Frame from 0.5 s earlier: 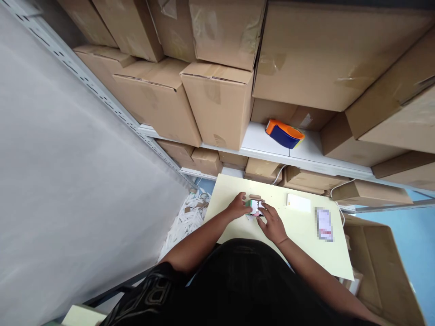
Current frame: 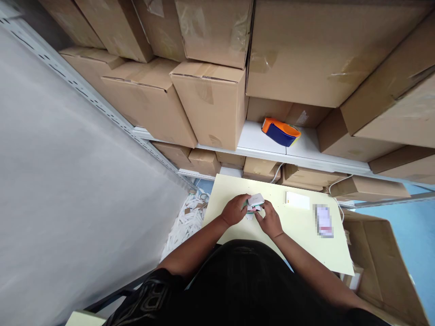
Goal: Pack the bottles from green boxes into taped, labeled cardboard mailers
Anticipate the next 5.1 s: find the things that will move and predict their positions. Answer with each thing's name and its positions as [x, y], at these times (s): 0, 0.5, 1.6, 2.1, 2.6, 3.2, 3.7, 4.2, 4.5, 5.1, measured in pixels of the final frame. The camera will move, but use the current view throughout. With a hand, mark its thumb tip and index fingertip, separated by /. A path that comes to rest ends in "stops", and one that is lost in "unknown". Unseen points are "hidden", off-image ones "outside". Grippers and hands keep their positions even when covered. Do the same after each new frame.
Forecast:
green and white product box: [254, 205] [253, 205] [253, 205] [250, 204] [228, 183] stops
orange and blue tape dispenser: [281, 132] [281, 132] [281, 132] [281, 132] [281, 132] [281, 132] [278, 133] [277, 216] [280, 219] [286, 232]
left hand: [245, 208]/[251, 199] [249, 210]/[252, 205] [249, 207]/[246, 197] [244, 205]/[244, 198] [222, 179]/[225, 178] [210, 189]/[212, 186] [200, 211]/[204, 212] [213, 217]/[215, 217] [233, 235]/[233, 234] [229, 272]/[228, 264]
right hand: [256, 212]/[258, 204] [257, 211]/[258, 202] [260, 206]/[262, 201] [256, 202]/[253, 198] unknown

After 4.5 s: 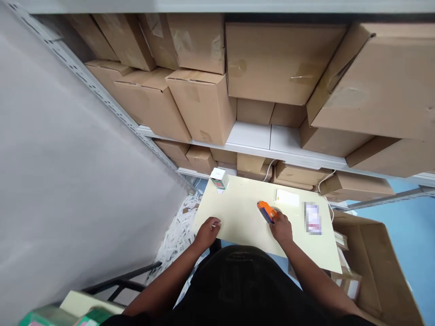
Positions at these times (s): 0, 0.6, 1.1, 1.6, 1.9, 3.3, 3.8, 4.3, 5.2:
left hand: [219, 224]/[220, 223] [211, 254]/[212, 248] outside outside outside unknown
right hand: [273, 223]/[271, 218] [263, 226]/[263, 220] [197, 269]/[201, 256] [150, 319]/[157, 302] [133, 321]/[142, 305] outside outside unknown

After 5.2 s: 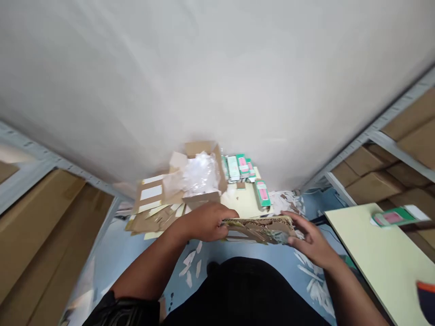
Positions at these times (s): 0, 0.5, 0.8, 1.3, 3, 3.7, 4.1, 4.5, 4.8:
orange and blue tape dispenser: [428, 302] [428, 302] [428, 302] [428, 302] [428, 302] [428, 302] [428, 302] [420, 293] outside
brown cardboard mailer with white labels: [260, 229] [379, 244] [398, 238] [396, 225] [420, 236] [405, 232] [406, 233] [412, 238] [420, 236]
left hand: [224, 230]/[233, 230] [333, 205]/[322, 192] [371, 211]/[364, 202] [383, 202]/[380, 197] [393, 221]/[403, 220] [390, 213]/[401, 207] [398, 214]/[390, 212] [404, 221]/[403, 223] [406, 220]/[409, 223]
right hand: [286, 236]/[281, 215] [418, 275]/[408, 273] [427, 275]/[419, 272] [425, 249]/[415, 248] unknown

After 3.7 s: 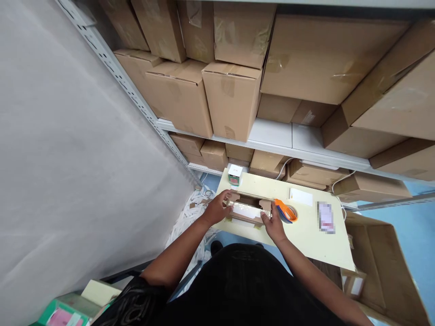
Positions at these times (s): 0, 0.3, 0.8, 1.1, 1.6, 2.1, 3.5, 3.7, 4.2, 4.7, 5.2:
orange and blue tape dispenser: [285, 212] [285, 212] [283, 211] [291, 207] [258, 207] [253, 205] [261, 206] [262, 202] [308, 209] [298, 211] [290, 213]
brown cardboard mailer with white labels: [248, 209] [249, 209] [253, 212] [253, 210] [249, 213] [247, 213] [255, 207] stops
left hand: [231, 207]/[232, 193] [234, 202]/[231, 204] [241, 202]/[242, 201] [240, 205]/[243, 203] [235, 199]/[242, 204] [235, 198]/[236, 204] [248, 219]/[248, 195] [248, 215]/[249, 192] [249, 214]/[251, 191] [248, 214]/[249, 191] [244, 205]/[236, 193]
right hand: [263, 212]/[272, 200] [263, 213]/[270, 200] [280, 219]/[282, 214] [294, 213]/[292, 216] [261, 204]/[268, 212] [253, 203]/[260, 211] [263, 205]/[269, 205] [263, 200]/[270, 202] [306, 205]/[313, 213] unknown

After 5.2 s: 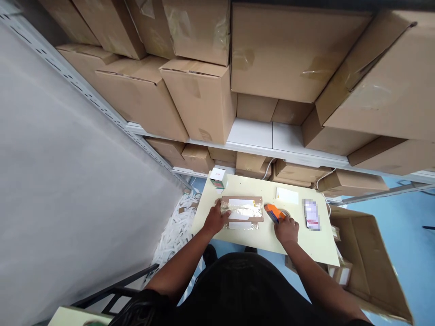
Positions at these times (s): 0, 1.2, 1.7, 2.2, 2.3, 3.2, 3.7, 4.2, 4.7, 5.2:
brown cardboard mailer with white labels: [242, 212] [242, 219] [242, 223] [241, 223] [242, 223] [246, 217] [240, 224] [230, 233] [214, 235] outside
left hand: [228, 211]/[220, 198] [228, 217]/[228, 210] [223, 229]/[220, 226] [222, 234]/[224, 213] [223, 232]/[224, 211] unknown
right hand: [276, 222]/[277, 219] [260, 215]/[258, 216] [268, 231]/[263, 226] [259, 229]/[260, 224] [259, 228]/[260, 224] [263, 219]/[262, 225] [256, 220]/[263, 225] [248, 219]/[251, 222] [229, 226]/[235, 228] [165, 325]/[178, 312]

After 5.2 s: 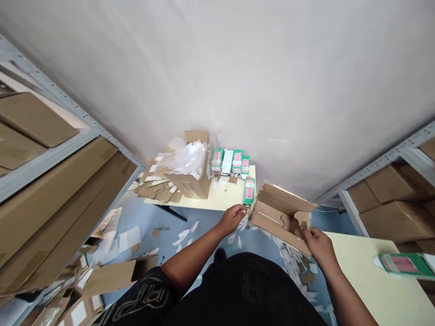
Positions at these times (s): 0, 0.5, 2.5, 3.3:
brown cardboard mailer with white labels: [281, 218] [228, 207] [291, 252] [419, 299]
clear plastic padding: hidden [177, 158] hidden [409, 290]
left hand: [245, 210]/[246, 212] [180, 165]/[178, 152] [318, 287]/[311, 279] [409, 257]/[399, 254]
right hand: [302, 227]/[300, 234] [242, 208]/[246, 217] [321, 279]/[318, 282] unknown

